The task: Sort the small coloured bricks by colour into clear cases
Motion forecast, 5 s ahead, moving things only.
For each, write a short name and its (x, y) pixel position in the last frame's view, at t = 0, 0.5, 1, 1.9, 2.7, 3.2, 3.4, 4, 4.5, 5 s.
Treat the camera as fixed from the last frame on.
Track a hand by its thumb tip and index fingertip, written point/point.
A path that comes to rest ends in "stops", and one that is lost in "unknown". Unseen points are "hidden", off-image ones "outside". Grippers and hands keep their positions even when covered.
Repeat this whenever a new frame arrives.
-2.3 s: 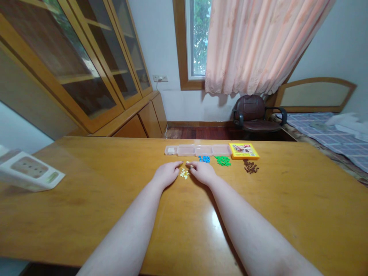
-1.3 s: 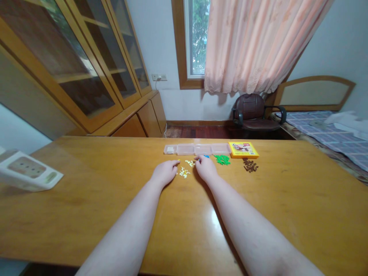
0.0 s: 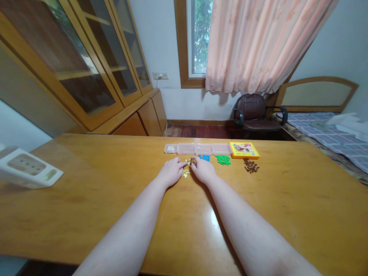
left hand: (182, 168)/(188, 163) (179, 167)/(185, 163) (178, 167)/(183, 163) (184, 171)/(191, 167) (181, 169)/(187, 166) (179, 167)/(184, 164) (177, 165)/(181, 164) (179, 168)/(182, 168) (177, 166)/(179, 168) (180, 170)/(183, 173)
right hand: (192, 163)/(192, 160) (195, 162)/(193, 159) (195, 160)/(194, 166) (196, 160)/(195, 167) (194, 161)/(194, 168) (194, 162)/(193, 169) (192, 164)/(192, 172) (188, 166)/(189, 172) (186, 171)/(182, 172) (189, 166)/(191, 174)

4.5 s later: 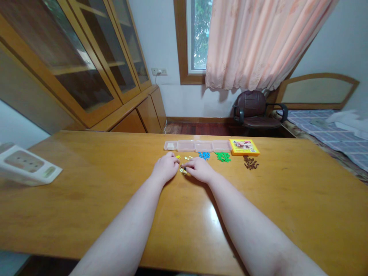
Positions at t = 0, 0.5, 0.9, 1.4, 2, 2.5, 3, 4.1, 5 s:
left hand: (177, 163)/(179, 164) (179, 166)/(183, 169) (180, 168)/(183, 172) (178, 167)/(183, 169) (175, 171)/(180, 165) (174, 172)/(177, 168) (180, 171)/(181, 163) (181, 164)/(178, 154) (190, 177)/(181, 161)
right hand: (186, 168)/(182, 168) (189, 162)/(191, 171) (188, 163)/(190, 170) (190, 160)/(191, 169) (191, 158)/(191, 166) (191, 157)/(191, 164) (191, 157)/(190, 163) (190, 156)/(190, 164) (199, 152)/(196, 159)

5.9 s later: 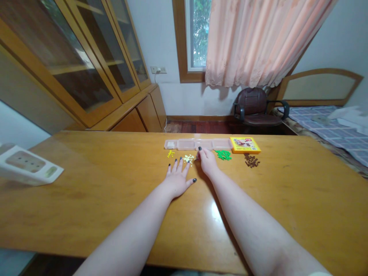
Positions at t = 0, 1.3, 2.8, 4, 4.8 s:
left hand: (195, 179)/(189, 163) (184, 169)/(184, 167) (184, 165)/(186, 157) (186, 164)/(184, 153) (168, 150)/(167, 143)
right hand: (200, 150)/(198, 158) (190, 160)/(189, 166) (190, 159)/(187, 160) (195, 160)/(192, 158) (195, 158)/(191, 157)

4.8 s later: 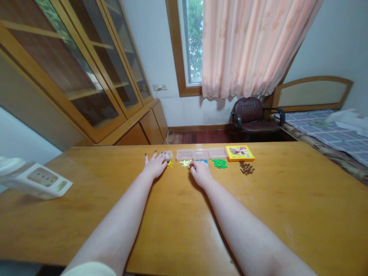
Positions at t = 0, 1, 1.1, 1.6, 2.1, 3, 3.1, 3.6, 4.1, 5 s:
small clear plastic case: (167, 156) (201, 176) (205, 176) (205, 175) (201, 169) (201, 170) (201, 169) (200, 170) (200, 169) (212, 175)
left hand: (168, 161)/(167, 154) (203, 187)/(203, 180) (204, 182)/(206, 177) (202, 180)/(203, 167) (200, 167)/(201, 162) (202, 168)/(203, 166) (202, 168)/(203, 166) (202, 167)/(201, 167) (201, 168)/(201, 166) (207, 180)/(209, 169)
right hand: (193, 167)/(190, 167) (213, 167)/(221, 173) (214, 167)/(220, 172) (210, 166)/(210, 170) (203, 171)/(201, 167) (203, 168)/(200, 168) (203, 168)/(201, 168) (203, 168)/(203, 170) (205, 167)/(204, 169) (216, 156)/(214, 164)

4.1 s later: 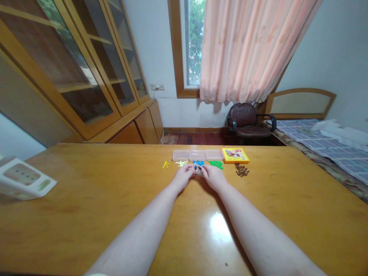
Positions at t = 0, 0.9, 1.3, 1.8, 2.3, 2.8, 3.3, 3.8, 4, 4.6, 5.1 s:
small clear plastic case: (197, 170) (209, 176) (205, 179) (200, 174) stops
bunch of bright yellow bricks: (166, 164) (166, 164) (166, 164) (166, 164) (166, 164) (166, 164) (166, 164) (166, 164) (166, 164) (199, 189) (200, 188)
left hand: (198, 169)/(197, 167) (204, 181)/(206, 170) (202, 188)/(206, 172) (200, 182)/(200, 170) (198, 178)/(198, 168) (178, 167)/(170, 160) (188, 191)/(176, 179) (209, 199)/(208, 178) (198, 177)/(201, 173) (195, 189)/(197, 188) (196, 188)/(198, 189)
right hand: (201, 168)/(200, 171) (213, 157)/(211, 165) (208, 159)/(208, 167) (210, 160)/(208, 163) (210, 160)/(208, 162) (212, 159)/(209, 163) (213, 157)/(209, 160) (215, 158)/(211, 160) (212, 162)/(208, 164) (205, 190)/(204, 190) (205, 191)/(204, 194)

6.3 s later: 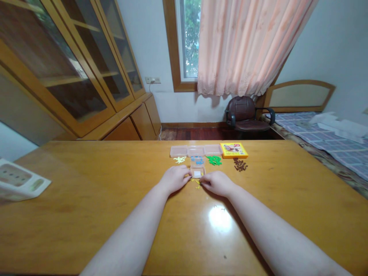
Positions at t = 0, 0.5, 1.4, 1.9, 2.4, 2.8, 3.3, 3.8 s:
bunch of bright yellow bricks: (197, 182) (196, 183) (197, 183) (198, 184) (198, 176) stops
left hand: (190, 177)/(191, 176) (186, 179)/(186, 177) (191, 177)/(191, 176) (192, 182)/(191, 183) (191, 182)/(190, 182) (191, 175)/(193, 173) (192, 177)/(194, 176) (194, 189)/(195, 188)
right hand: (203, 184)/(200, 183) (203, 183)/(202, 184) (203, 184)/(203, 184) (203, 184)/(202, 185) (205, 174)/(203, 174) (202, 184)/(197, 182) (202, 183)/(198, 182) (203, 183)/(203, 185)

